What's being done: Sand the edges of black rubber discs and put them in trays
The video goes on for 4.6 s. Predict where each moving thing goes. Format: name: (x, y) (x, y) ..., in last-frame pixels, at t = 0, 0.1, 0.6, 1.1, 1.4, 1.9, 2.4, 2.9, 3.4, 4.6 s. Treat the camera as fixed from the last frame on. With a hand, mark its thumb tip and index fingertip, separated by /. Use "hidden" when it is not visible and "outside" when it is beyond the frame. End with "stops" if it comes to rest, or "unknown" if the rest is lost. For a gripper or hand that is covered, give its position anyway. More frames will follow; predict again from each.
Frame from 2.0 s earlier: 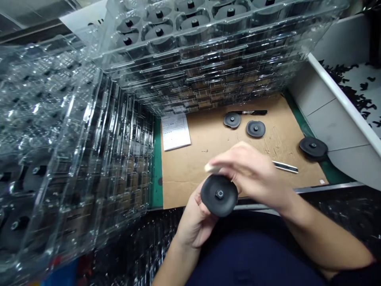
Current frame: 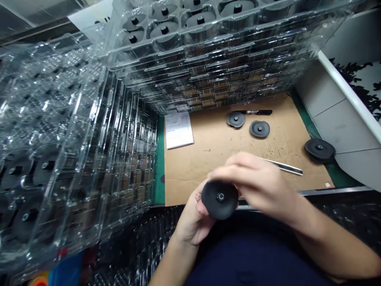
black rubber disc: (220, 199) (216, 200) (217, 198) (216, 206) (210, 203) (216, 205) (212, 203) (207, 196) hidden (209, 189)
cream triangular sanding pad: hidden (228, 166) (243, 185) hidden (223, 187) hidden (213, 184) (219, 174) hidden hidden
left hand: (207, 208)/(220, 178) (199, 208)/(218, 175) (203, 207)/(219, 176) (209, 211)/(215, 183) (202, 210)/(208, 179) (204, 208)/(218, 187) (204, 206)/(213, 186) (197, 203)/(206, 176) unknown
right hand: (233, 181)/(213, 184) (239, 167)/(227, 163) (249, 183)/(241, 176) (224, 188)/(208, 186) (235, 178)/(228, 174) (219, 195)/(204, 195) (215, 188)/(201, 188) (231, 173)/(224, 165) (206, 207)/(190, 198) (227, 195)/(208, 192)

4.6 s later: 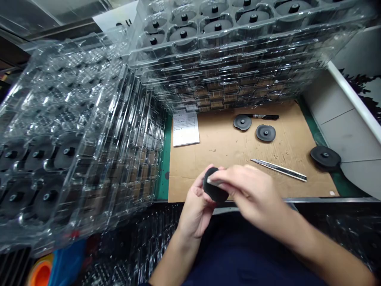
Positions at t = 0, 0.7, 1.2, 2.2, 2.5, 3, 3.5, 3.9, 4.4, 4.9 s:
black rubber disc: (215, 185) (213, 185) (216, 177) (220, 203) (216, 198) (215, 195) (216, 184) (222, 184) (214, 184) (209, 182)
cream triangular sanding pad: (212, 181) (248, 178) (201, 184) (226, 175) (229, 174) (231, 174) (228, 168) stops
silver utility knife: (280, 169) (280, 169) (280, 169) (280, 169) (280, 169) (280, 169) (278, 169) (275, 169) (277, 170) (251, 194)
left hand: (211, 197)/(211, 170) (204, 192)/(210, 167) (213, 190)/(213, 168) (211, 202)/(229, 184) (198, 197)/(222, 179) (194, 190)/(224, 180) (219, 197)/(197, 160) (231, 201)/(202, 167) (226, 196)/(192, 162) (224, 191)/(187, 166)
right hand: (233, 191)/(216, 186) (245, 178)/(237, 175) (226, 195)/(212, 180) (219, 182)/(206, 180) (231, 170)/(224, 170) (230, 179)/(223, 172) (256, 167)/(254, 157) (259, 167)/(256, 162) (264, 168)/(263, 164) (252, 198)/(242, 186)

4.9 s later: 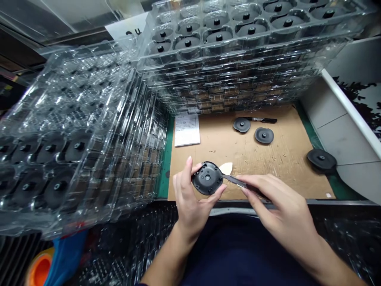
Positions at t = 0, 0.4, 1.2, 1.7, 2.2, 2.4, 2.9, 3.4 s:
black rubber disc: (208, 178) (208, 179) (207, 179) (225, 189) (229, 191) (230, 191) (237, 194) (243, 194)
silver utility knife: (245, 186) (244, 188) (253, 184) (257, 189) (278, 190) (283, 198) (280, 211) (299, 198)
left hand: (222, 188)/(188, 161) (221, 187)/(190, 163) (221, 187)/(190, 165) (239, 204)/(214, 165) (241, 207)/(216, 163) (241, 207)/(217, 164) (246, 207)/(235, 169) (250, 208)/(237, 169)
right hand: (247, 193)/(238, 181) (245, 193)/(236, 181) (252, 191)/(244, 180) (237, 194)/(238, 200) (265, 182)/(261, 192) (253, 194)/(248, 190) (259, 200)/(252, 204) (264, 195)/(263, 201)

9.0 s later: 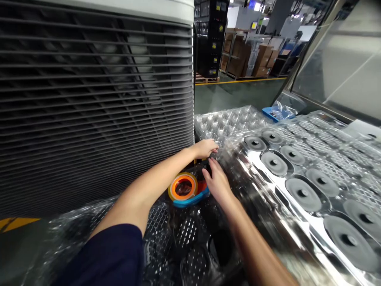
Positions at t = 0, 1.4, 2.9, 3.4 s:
right hand: (206, 169)/(209, 158) (199, 164)/(206, 150) unknown

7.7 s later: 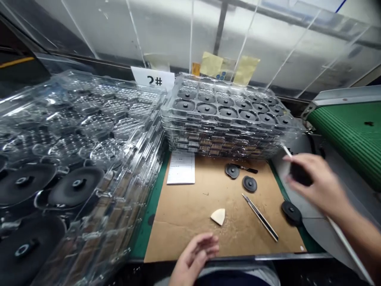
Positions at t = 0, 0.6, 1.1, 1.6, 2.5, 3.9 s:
cream triangular sanding pad: (218, 216) (218, 216) (213, 207) (200, 211) (206, 214) (223, 208)
black rubber disc: (301, 173) (206, 220) (193, 204) (194, 206) (208, 212) (228, 232)
right hand: (287, 177)/(286, 160) (221, 239)/(221, 209) (212, 207)/(208, 202) (203, 206)/(198, 205) (215, 212)/(207, 209) (237, 214)/(226, 212)

